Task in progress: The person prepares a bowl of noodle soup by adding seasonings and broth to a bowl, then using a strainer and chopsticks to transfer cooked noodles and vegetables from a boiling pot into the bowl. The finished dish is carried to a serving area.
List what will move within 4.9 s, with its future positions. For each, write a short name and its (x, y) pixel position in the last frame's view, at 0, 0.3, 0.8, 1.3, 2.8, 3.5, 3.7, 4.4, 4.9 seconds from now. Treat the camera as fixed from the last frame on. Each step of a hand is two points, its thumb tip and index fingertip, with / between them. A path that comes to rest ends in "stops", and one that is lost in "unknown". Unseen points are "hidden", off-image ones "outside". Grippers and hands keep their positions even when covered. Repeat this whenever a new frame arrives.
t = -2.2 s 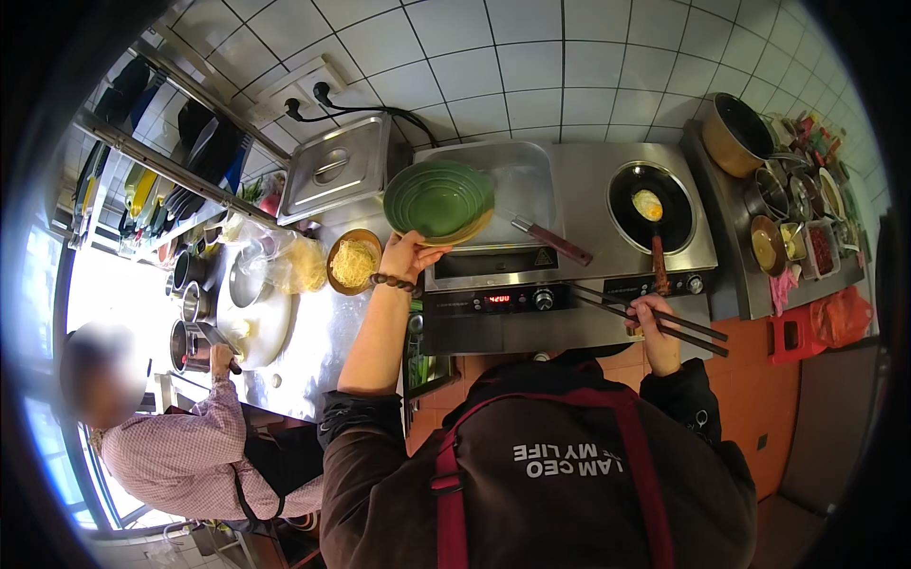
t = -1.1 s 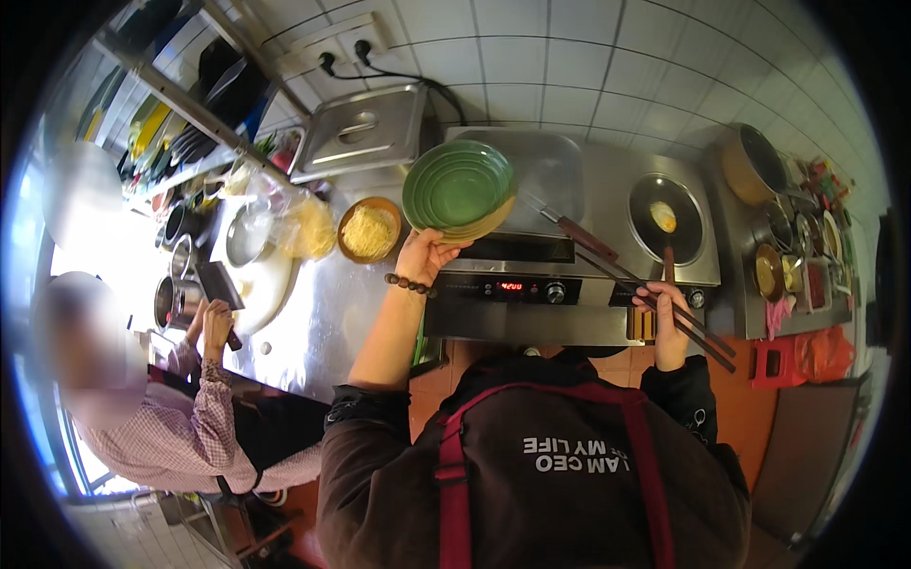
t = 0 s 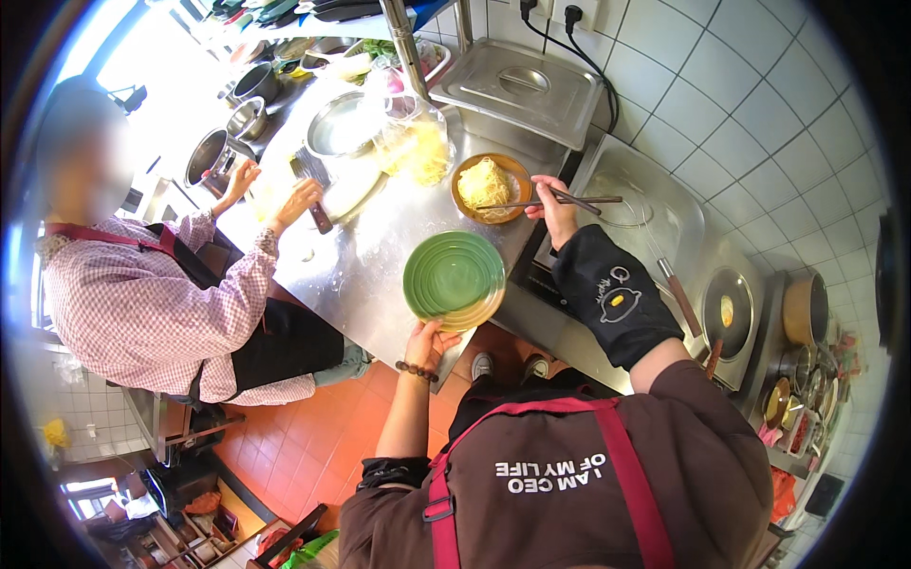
green and yellow ceramic bowl: (454, 280) (457, 283) (453, 277) (481, 293) (783, 439) (801, 437) (808, 432) (814, 427) (815, 427)
pair of long dark chopsticks: (551, 202) (556, 190) (582, 202) (686, 405) (786, 456) (799, 429) stops
left hand: (439, 321)/(440, 309) (431, 330)/(437, 316) (441, 318)/(448, 298) (440, 335)/(452, 316) (770, 449)/(774, 433) (794, 461)/(794, 443) (801, 455)/(801, 438) (807, 450)/(805, 435) (809, 452)/(806, 438)
right hand: (540, 182)/(533, 180) (545, 171)/(537, 179) (559, 183)/(552, 189) (683, 379)/(668, 378) (789, 460)/(792, 457) (805, 441)/(807, 435) (827, 438)/(827, 435) (844, 387)/(842, 385) (841, 362)/(839, 361)

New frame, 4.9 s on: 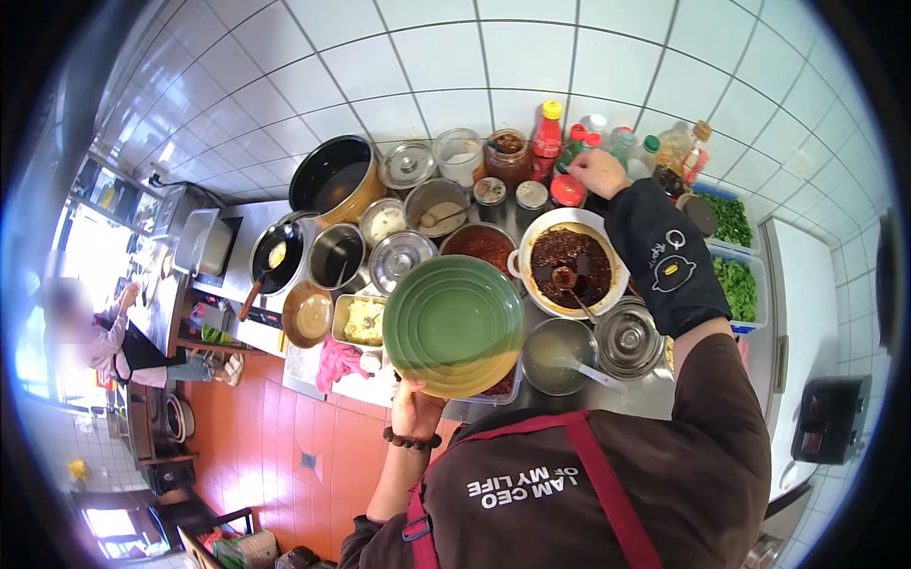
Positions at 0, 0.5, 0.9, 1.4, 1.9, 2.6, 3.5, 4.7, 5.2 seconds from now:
green and yellow ceramic bowl: (453, 326) (417, 331) (390, 336) (392, 317) (410, 291) (412, 288) (405, 308) (419, 310) (424, 312)
metal seasoning spoon: (441, 218) (441, 218) (433, 216) (443, 204) (404, 233) (400, 255) (431, 223) stops
steel spice shaker: (490, 196) (490, 196) (490, 196) hidden hidden hidden (483, 193) (402, 254) (393, 259)
left hand: (421, 380)/(430, 352) (389, 385)/(394, 357) (368, 389)/(370, 363) (368, 366)/(375, 342) (384, 337)/(389, 316) (386, 336)/(388, 313) (376, 355)/(381, 334) (391, 360)/(392, 331) (394, 361)/(395, 328)
right hand: (568, 172)/(574, 174) (480, 211)/(485, 198) (440, 206)/(445, 204) (465, 187)/(463, 189) (460, 190)/(453, 198) (457, 245)/(450, 248) (484, 209)/(489, 181) (450, 241)/(408, 239) (439, 251)/(399, 249)

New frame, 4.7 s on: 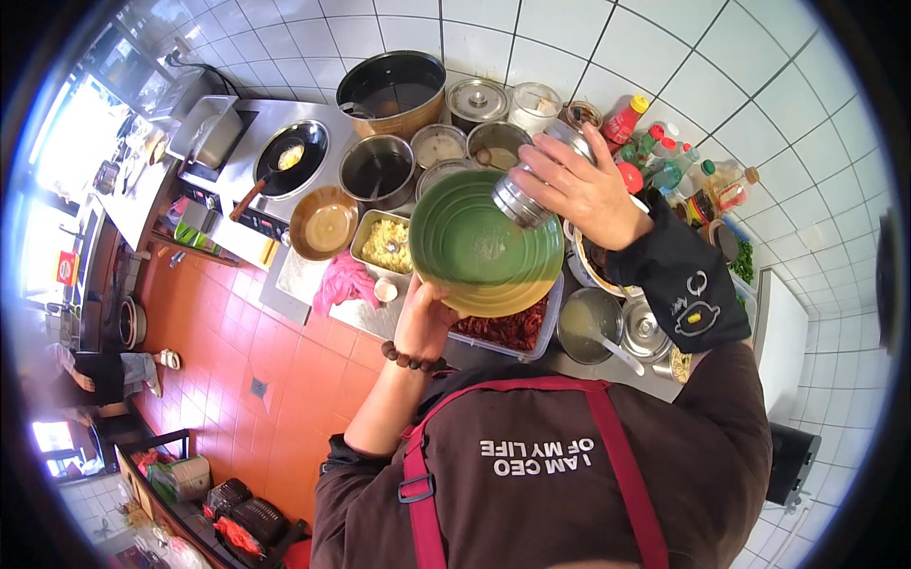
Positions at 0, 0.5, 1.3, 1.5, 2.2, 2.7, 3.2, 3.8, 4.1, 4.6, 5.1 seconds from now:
green and yellow ceramic bowl: (485, 242) (493, 246) (492, 241) (491, 240) (461, 239) (468, 241) (486, 240) (497, 239) (492, 236) (477, 233) (460, 235)
steel spice shaker: (541, 174) (537, 173) (540, 171) (539, 170) (549, 147) stops
steel spice shaker: (545, 146) (545, 146) (545, 146) (545, 146) (545, 146) (591, 163) (639, 134) (518, 196) (535, 199) (589, 155) (582, 158)
left hand: (442, 289)/(445, 258) (448, 291)/(449, 255) (448, 281)/(454, 255) (446, 280)/(453, 255) (418, 287)/(424, 264) (424, 284)/(427, 263) (436, 283)/(441, 258) (454, 282)/(453, 252) (452, 278)/(451, 247) (435, 280)/(434, 251) (416, 284)/(420, 260)
right hand: (562, 181)/(531, 163) (550, 186)/(517, 169) (548, 184)/(520, 161) (548, 187)/(543, 140) (546, 152)/(557, 130) (586, 188)/(589, 155) (612, 182)/(625, 131) (554, 202)/(519, 187) (565, 207)/(532, 187) (569, 178)/(595, 126) (571, 173)/(585, 141)

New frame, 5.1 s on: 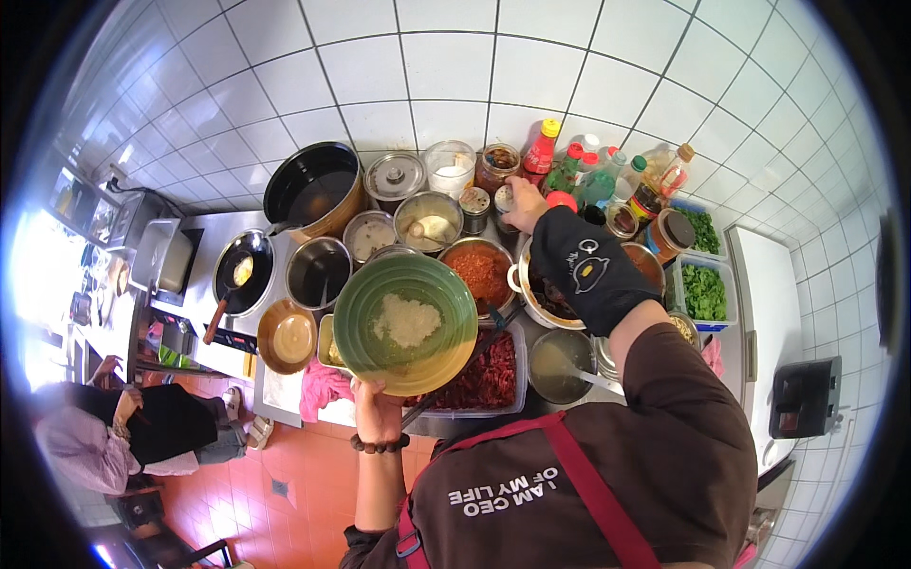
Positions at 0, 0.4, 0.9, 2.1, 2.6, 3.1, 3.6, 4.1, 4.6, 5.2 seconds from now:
green and yellow ceramic bowl: (406, 323) (410, 319) (424, 318) (443, 331) stops
green bottle with red flip cap: (564, 171) (563, 170) (588, 148) (551, 296) (553, 289) (553, 286) (556, 279) (556, 277) stops
left hand: (378, 381)/(377, 356) (382, 376)/(380, 351) (391, 376)/(389, 348) (415, 384)/(403, 348) stops
right hand: (505, 216)/(509, 180) (564, 172)/(575, 166) (610, 102)/(612, 102) (504, 298)/(509, 281) (507, 296)/(514, 281) (507, 295)/(512, 279) (510, 293)/(512, 277) (509, 292)/(508, 274) stops

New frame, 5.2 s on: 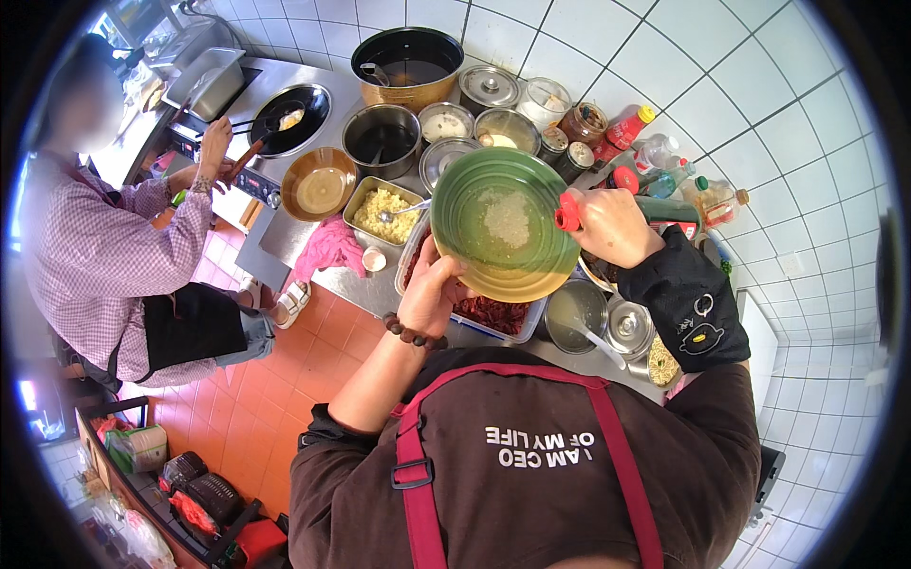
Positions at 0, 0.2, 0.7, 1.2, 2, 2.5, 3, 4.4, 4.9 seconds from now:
green and yellow ceramic bowl: (507, 223) (506, 224) (507, 224) (464, 223) (364, 228) (305, 221) (309, 196) (334, 176) (334, 175)
green bottle with red flip cap: (639, 213) (638, 213) (629, 200) (651, 132) (628, 152) stops
small long-handled metal ladle: (380, 152) (380, 152) (380, 152) (380, 152) (380, 152) (384, 158) (408, 138) (373, 117) (372, 97)
left hand: (459, 262)/(457, 226) (460, 262)/(458, 226) (459, 263)/(457, 228) (416, 269)/(417, 237) (333, 288)/(336, 259) (267, 267)/(273, 242) (270, 233)/(279, 212) (300, 211)/(308, 190) (299, 210)/(306, 188)
right hand: (577, 220)/(577, 203) (577, 220)/(577, 204) (586, 202)/(590, 190) (663, 94)/(665, 104) (600, 119)/(594, 113) (391, 165)/(388, 165) (421, 126)/(423, 134) (422, 93)/(419, 98) (410, 116)/(408, 107)

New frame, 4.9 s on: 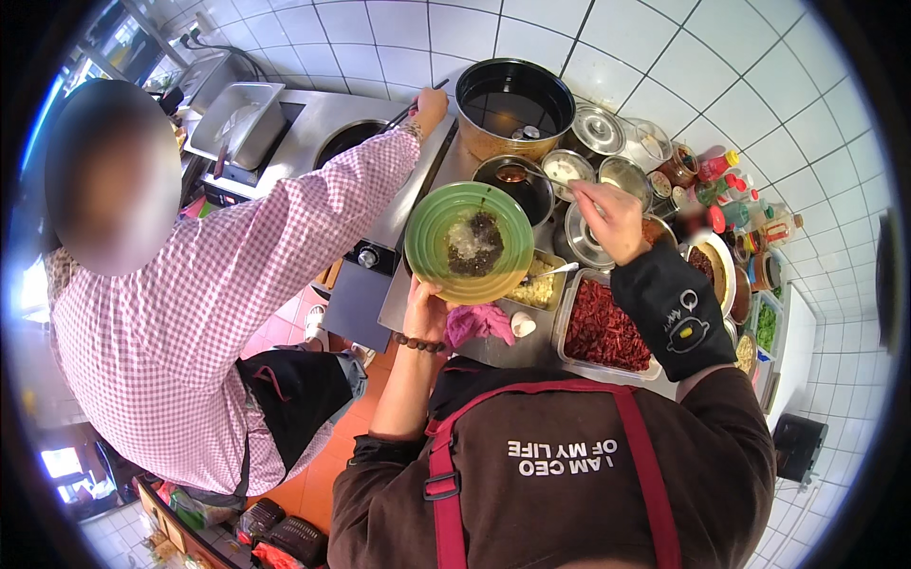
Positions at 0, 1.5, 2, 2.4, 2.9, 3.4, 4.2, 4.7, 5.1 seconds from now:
green and yellow ceramic bowl: (470, 243) (484, 243) (472, 254) (470, 252) (480, 248) (470, 261) (484, 297) (422, 386) (416, 417)
small long-handled metal ladle: (539, 176) (531, 220) (542, 196) (561, 173) (539, 213) (539, 193) (523, 224) hidden hidden
pink cleaning cloth: (480, 323) (480, 323) (480, 323) (480, 323) (480, 323) (480, 323) (479, 321) (479, 320) (460, 311)
left hand: (439, 286)/(435, 258) (452, 287)/(446, 260) (441, 299)/(437, 270) (440, 295)/(437, 269) (448, 293)/(445, 266) (435, 303)/(435, 276) (435, 342)/(442, 313) (400, 440)/(395, 409) (405, 469)/(396, 440)
right hand: (578, 198)/(574, 187) (585, 250)/(578, 235) (560, 204)/(558, 195) (607, 171)/(597, 169) (597, 224)/(588, 214) (564, 200)/(558, 195) (533, 223)/(528, 228) (480, 302)/(474, 297) (466, 310)/(461, 304)

